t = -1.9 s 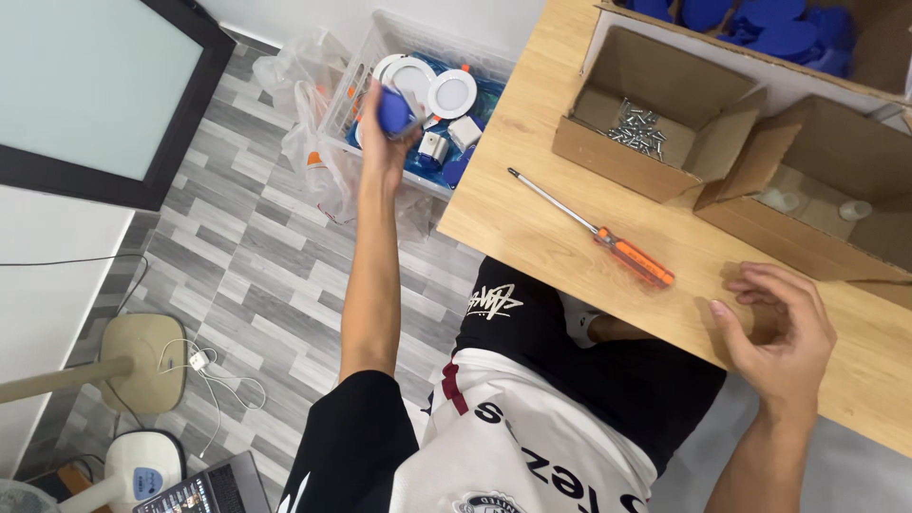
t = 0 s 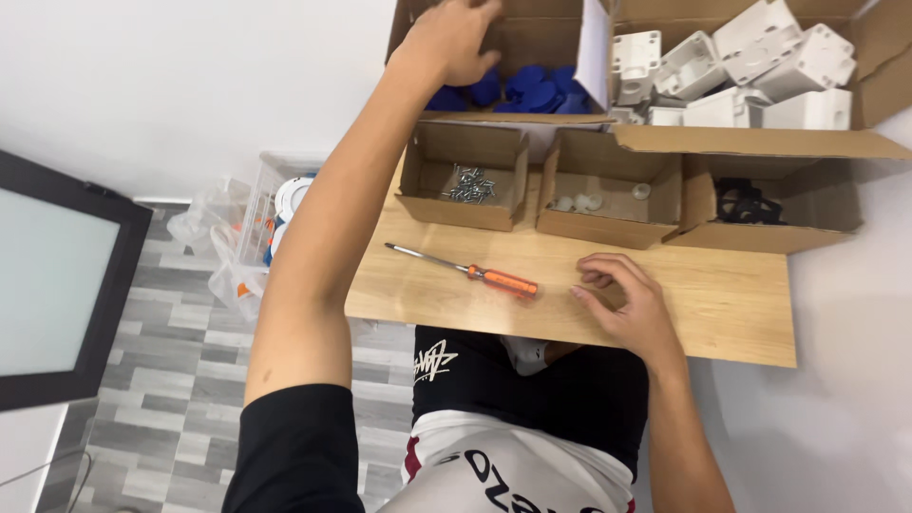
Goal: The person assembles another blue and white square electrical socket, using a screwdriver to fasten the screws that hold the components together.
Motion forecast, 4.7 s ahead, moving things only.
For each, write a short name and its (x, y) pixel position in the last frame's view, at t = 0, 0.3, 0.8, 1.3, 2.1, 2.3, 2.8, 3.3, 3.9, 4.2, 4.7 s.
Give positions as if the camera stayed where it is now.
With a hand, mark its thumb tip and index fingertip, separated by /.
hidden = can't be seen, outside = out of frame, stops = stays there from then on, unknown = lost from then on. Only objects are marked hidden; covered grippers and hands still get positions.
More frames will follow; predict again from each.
blue socket cover with black insert: hidden hidden hidden (520, 76) (601, 301) (602, 299) (599, 296) stops
black rubber gasket: hidden hidden hidden hidden hidden hidden hidden (762, 236) (583, 315) (599, 321) (599, 292)
left hand: (492, 62)/(487, 25) (486, 85)/(492, 63) (488, 93)/(494, 81) (523, 93)/(536, 59) (598, 322)/(616, 319) (596, 322)/(615, 315) (604, 323)/(606, 321) (589, 329)/(583, 313) (572, 316)/(573, 303) (588, 320)/(595, 320) (581, 293)/(592, 296)
right hand: (575, 288)/(580, 271) (577, 286)/(582, 268) (578, 284)/(583, 267) (577, 285)/(581, 267) (744, 185)/(766, 196) (729, 196)/(781, 174) (771, 198)/(784, 192) (775, 231)/(793, 230) (608, 320)/(611, 306) (601, 332)/(605, 330) (616, 303)/(608, 302)

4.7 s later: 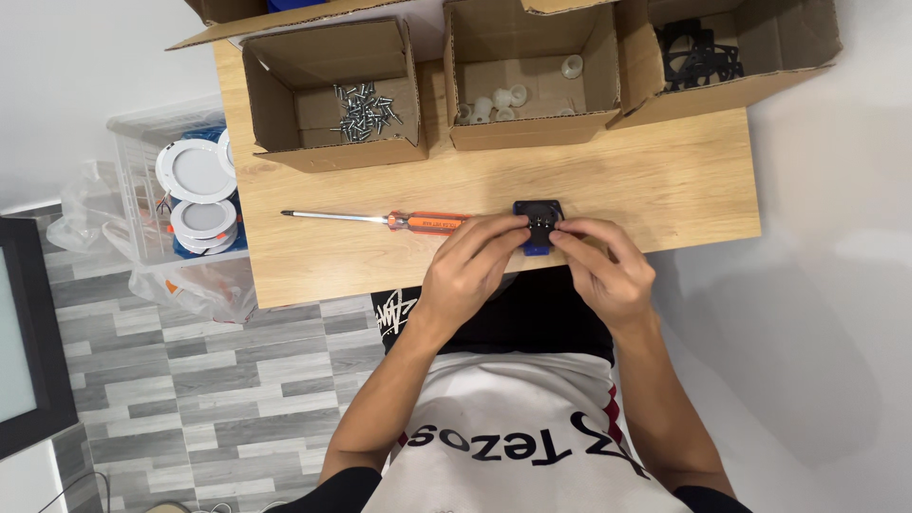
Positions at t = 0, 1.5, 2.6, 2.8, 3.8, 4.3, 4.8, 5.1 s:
blue socket cover with black insert: (537, 228) (536, 226) (535, 226) (535, 226) (534, 241) (535, 250) stops
black rubber gasket: (539, 222) (536, 221) (535, 225) (535, 225) (535, 246) (535, 256) stops
left hand: (517, 230)/(530, 232) (513, 232)/(523, 233) (532, 255)/(513, 234) (528, 256)/(510, 229) (533, 259)/(516, 238) (519, 252)/(521, 233) (510, 240)/(511, 229) (511, 241)/(514, 230)
right hand: (562, 228)/(551, 231) (551, 231)/(550, 230) (547, 244)/(546, 240) (547, 247)/(545, 243) (562, 228)/(559, 216) (557, 242)/(563, 232) stops

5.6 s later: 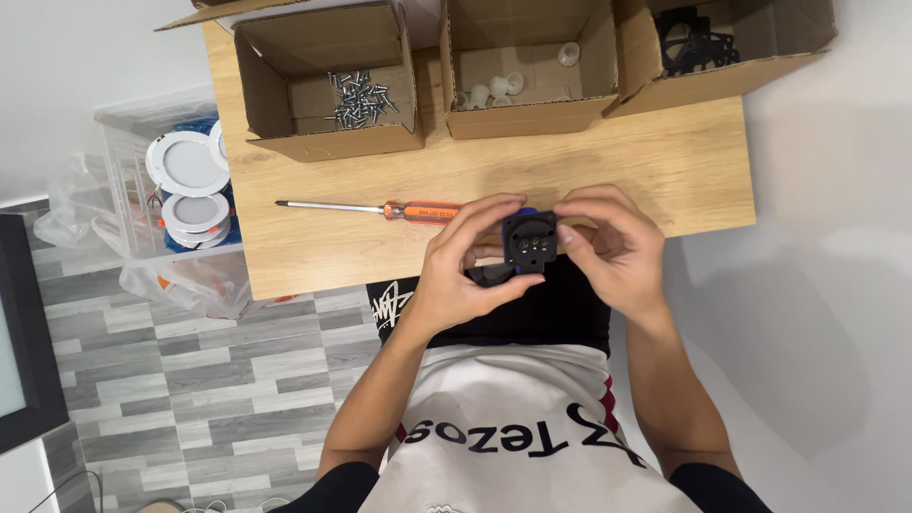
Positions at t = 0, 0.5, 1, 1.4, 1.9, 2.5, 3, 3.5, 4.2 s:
blue socket cover with black insert: (529, 239) (518, 242) (484, 244) (484, 244) (478, 241) (457, 241) (476, 219) (502, 220) (500, 220)
black rubber gasket: (529, 242) (518, 244) (485, 245) (487, 244) (481, 242) (463, 242) hidden hidden hidden
white square socket housing: hidden hidden hidden hidden outside (561, 209) (504, 222) stops
left hand: (540, 276)/(517, 203) (531, 279)/(510, 206) (495, 277)/(474, 209) (493, 277)/(477, 211) (489, 275)/(462, 211) (475, 278)/(448, 200) (491, 250)/(473, 183) (500, 256)/(507, 180) (509, 256)/(511, 188)
right hand: (564, 227)/(560, 204) (586, 198)/(591, 172) outside outside outside (551, 260)/(580, 162) (501, 257)/(501, 182) (505, 257)/(505, 181) (506, 258)/(509, 184)

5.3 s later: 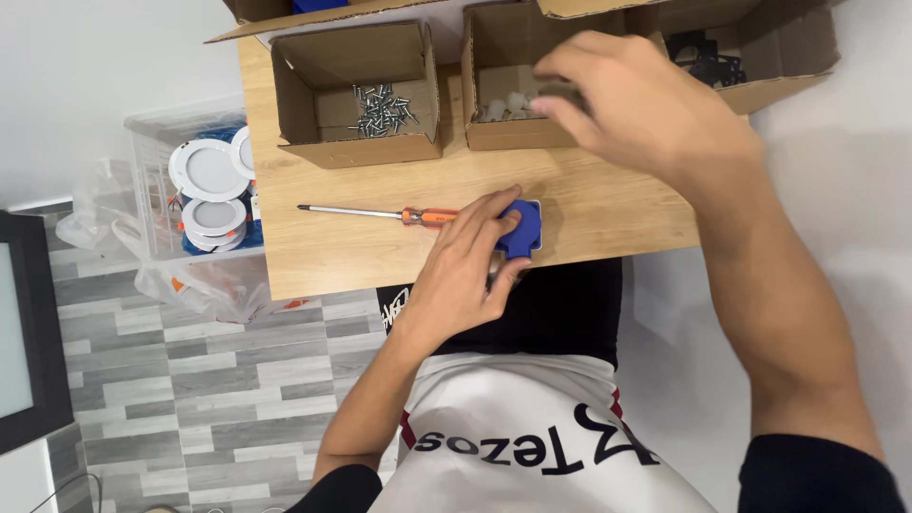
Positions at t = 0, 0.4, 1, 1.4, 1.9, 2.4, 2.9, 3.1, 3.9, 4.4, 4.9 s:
blue socket cover with black insert: (519, 228) (520, 237) (528, 252) (532, 254) (537, 254) (533, 252) (549, 235) (557, 227) (572, 228) (554, 275) (515, 303)
white square socket housing: (519, 232) (520, 241) (526, 255) (531, 257) (534, 257) (531, 252) (549, 230) (557, 221) (576, 217) (555, 248) (510, 271)
small white threaded plug: hidden hidden hidden hidden (524, 100) (598, 187) (592, 229) (598, 225) (611, 224) hidden hidden
left hand: (527, 259)/(517, 223) (511, 275)/(518, 229) (543, 282)/(516, 249) (546, 282)/(521, 252) (550, 286)/(534, 237) (549, 282)/(528, 239) (569, 259)/(547, 216) (578, 248)/(557, 205) (590, 251)/(566, 207) (556, 278)/(548, 268) (511, 299)/(517, 306)
right hand: (540, 100)/(544, 77) (582, 79)/(576, 77) (592, 89)/(577, 73) (601, 104)/(583, 95) (509, 124)/(544, 97) (590, 213)/(592, 177) (590, 242)/(589, 214) (600, 234)/(598, 215) (611, 225)/(605, 227) (583, 260)/(582, 249) (535, 236)/(549, 303)

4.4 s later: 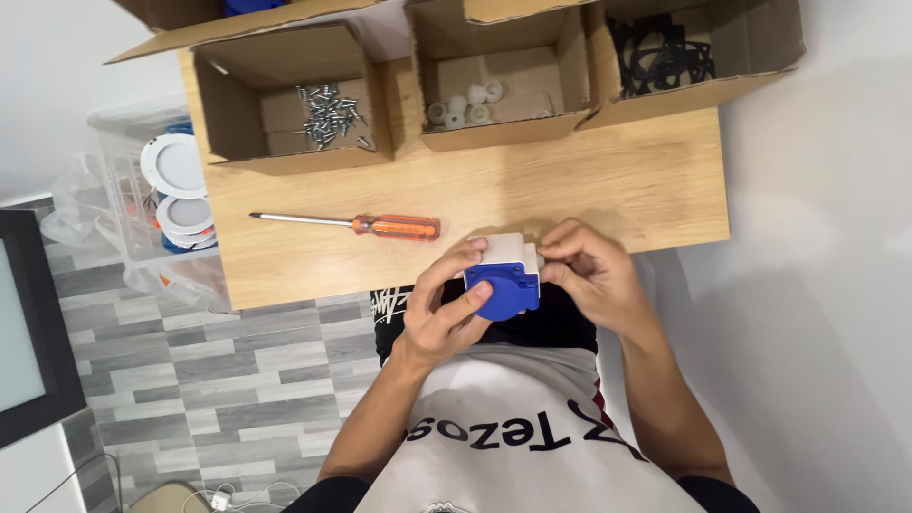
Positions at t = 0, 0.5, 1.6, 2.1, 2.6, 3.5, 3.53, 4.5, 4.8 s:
blue socket cover with black insert: (502, 291) (451, 329) (330, 319) (344, 303) (408, 248) (415, 243) (415, 243) (396, 265) (396, 265)
white square socket housing: (503, 262) (454, 289) (335, 295) (346, 295) (409, 247) (416, 244) (416, 244) (396, 270) (396, 270)
orange-handled screwdriver: (351, 222) (351, 222) (351, 222) (389, 202) (366, 111) (342, 109) (341, 109) (439, 146) (454, 147)
small metal screw: hidden hidden hidden hidden hidden hidden hidden (255, 133) (295, 123)
left hand: (507, 292)/(494, 285) (460, 314)/(463, 324) (390, 323)/(341, 301) (401, 309)/(355, 281) (453, 260)/(421, 220) (457, 257)/(428, 218) (457, 257)/(428, 218) (322, 127)/(277, 90) (324, 113)/(314, 98)
right hand: (542, 267)/(541, 255) (490, 244)/(508, 311) (408, 242)/(393, 207) (433, 211)/(439, 182) (396, 120)/(412, 102) (355, 112)/(364, 100) (355, 113)/(363, 100) (519, 170)/(547, 150) (535, 174)/(563, 154)

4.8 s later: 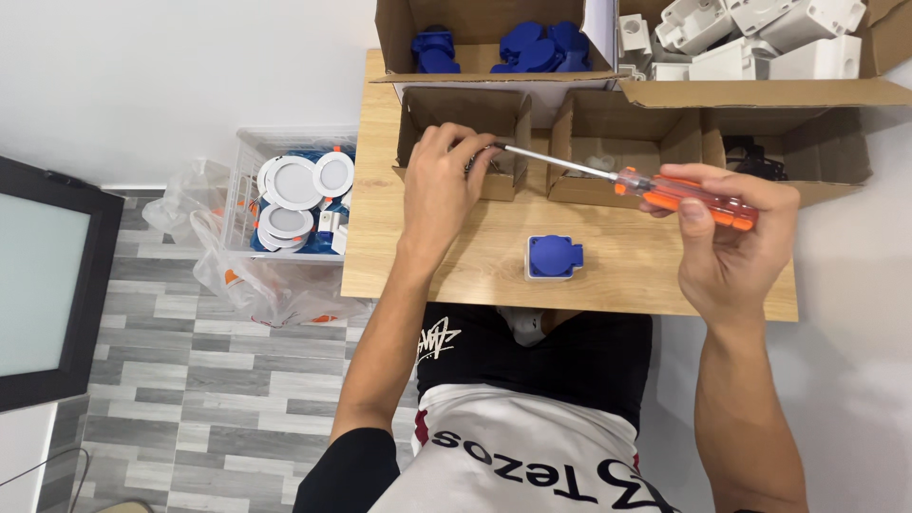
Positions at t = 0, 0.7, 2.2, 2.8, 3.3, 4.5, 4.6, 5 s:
orange-handled screwdriver: (621, 178) (667, 207) (705, 229) (636, 203) (615, 196) (622, 195) stops
small metal screw: (494, 145) (489, 180) (564, 246) (581, 234) (579, 235) (584, 237) (585, 237) (590, 229)
left hand: (493, 149)/(491, 138) (480, 187)/(481, 177) (560, 259)/(558, 222) (587, 297)/(579, 237) (584, 291)/(574, 238) stops
right hand: (691, 200)/(717, 189) (766, 217)/(781, 211) (806, 227)/(859, 161) (662, 187)/(685, 124) (607, 179)/(643, 116) (591, 163)/(649, 134) (562, 181)/(647, 127) (673, 194)/(622, 117)

